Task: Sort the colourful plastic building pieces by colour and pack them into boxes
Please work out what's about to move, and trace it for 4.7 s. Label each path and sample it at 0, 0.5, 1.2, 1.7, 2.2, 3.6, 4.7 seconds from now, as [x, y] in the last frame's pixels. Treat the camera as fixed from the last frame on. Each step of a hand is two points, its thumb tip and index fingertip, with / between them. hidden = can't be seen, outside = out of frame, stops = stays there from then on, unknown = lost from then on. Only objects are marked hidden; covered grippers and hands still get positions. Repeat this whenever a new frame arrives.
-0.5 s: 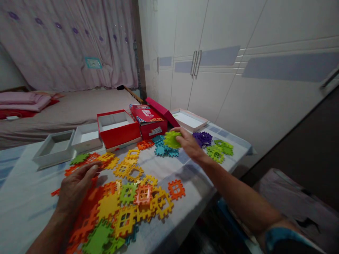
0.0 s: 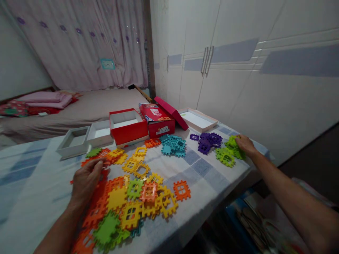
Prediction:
lime green solid piece: [233, 144] [223, 146] stops
bunch of green pieces: [94, 152] [94, 152] [90, 154] [108, 161] [128, 203] [125, 203] [132, 187]
right hand: [237, 139]/[233, 139] [219, 130]/[215, 121] [89, 159]/[87, 152] [103, 167]/[101, 159] [129, 214]/[112, 201] [123, 210]/[113, 206] [135, 188]/[135, 190]

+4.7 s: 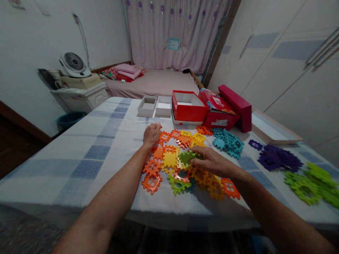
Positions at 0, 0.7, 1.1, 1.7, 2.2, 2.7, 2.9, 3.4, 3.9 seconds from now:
bunch of green pieces: [187, 158] [185, 157] [186, 156] [184, 153] [182, 152] [182, 154] [182, 151] [185, 150] [184, 154]
right hand: [192, 161]/[190, 162] [191, 158]/[188, 158] [191, 158]/[191, 159] [188, 155]/[188, 156] [185, 155]/[187, 155] [185, 157]/[186, 157] [184, 154]/[183, 153] [186, 151]/[182, 145] [184, 155]/[184, 155]

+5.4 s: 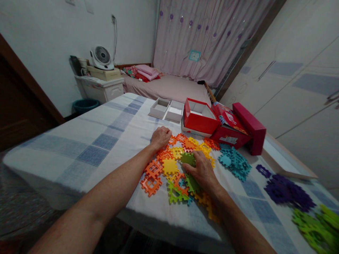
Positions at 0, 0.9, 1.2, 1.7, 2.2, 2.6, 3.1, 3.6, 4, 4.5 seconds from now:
bunch of green pieces: [188, 162] [192, 163] [213, 150] [312, 196] outside [326, 223] stops
right hand: [185, 162]/[188, 157] [189, 164]/[189, 162] [206, 150]/[208, 148] [310, 190]/[308, 187] [338, 222]/outside outside unknown

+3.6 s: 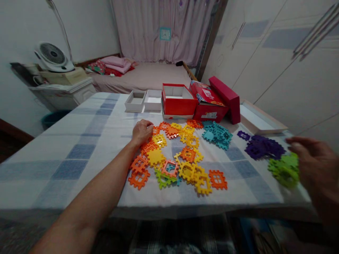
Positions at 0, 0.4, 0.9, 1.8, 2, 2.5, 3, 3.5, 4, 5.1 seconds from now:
lime green frame piece: [166, 179] [166, 179] [165, 174] [173, 163] [176, 143] [176, 125] [181, 126] [281, 131] [306, 161] hidden
left hand: [151, 126]/[153, 126] [151, 125]/[153, 125] [151, 125]/[153, 126] [152, 125]/[154, 126] [154, 122]/[156, 123] [167, 129]/[170, 128] [168, 133]/[171, 131] [164, 127]/[165, 126] [154, 123]/[156, 121] [146, 123]/[148, 118]

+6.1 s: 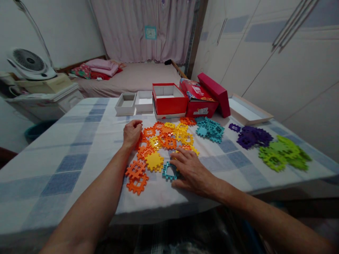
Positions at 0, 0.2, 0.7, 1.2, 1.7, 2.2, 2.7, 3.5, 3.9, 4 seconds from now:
teal frame piece: [171, 171] [167, 168] [189, 140] [218, 130] hidden hidden hidden hidden hidden hidden
pair of orange pieces: [188, 121] [188, 121] [188, 121] [188, 121] [188, 121] [184, 120] [182, 121] [227, 155] [232, 159] [232, 159]
right hand: [173, 187]/[169, 166] [168, 176]/[167, 168] [198, 134]/[193, 142] [220, 124]/[217, 124] [188, 135]/[185, 130] [188, 124]/[180, 120] [182, 124]/[179, 121] [226, 158]/[219, 154] [198, 134]/[194, 127] [189, 127]/[186, 122]

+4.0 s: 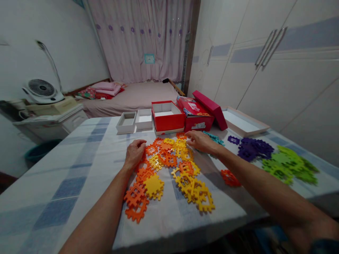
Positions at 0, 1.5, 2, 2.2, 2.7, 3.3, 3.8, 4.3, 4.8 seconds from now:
bunch of orange pieces: [182, 136] [168, 155] [166, 157] [166, 156] [207, 144] [234, 171] [234, 168] stops
small stack of orange pieces: [186, 167] [186, 167] [186, 167] [186, 167] [186, 167] [186, 167] [186, 166] [167, 149] [164, 148]
right hand: [188, 142]/[185, 137] [166, 165]/[165, 154] [163, 163]/[159, 151] [164, 163]/[160, 152] [200, 143]/[199, 136] [232, 159]/[232, 155] [188, 171]/[188, 165] [170, 146]/[170, 148] [167, 151]/[168, 151]

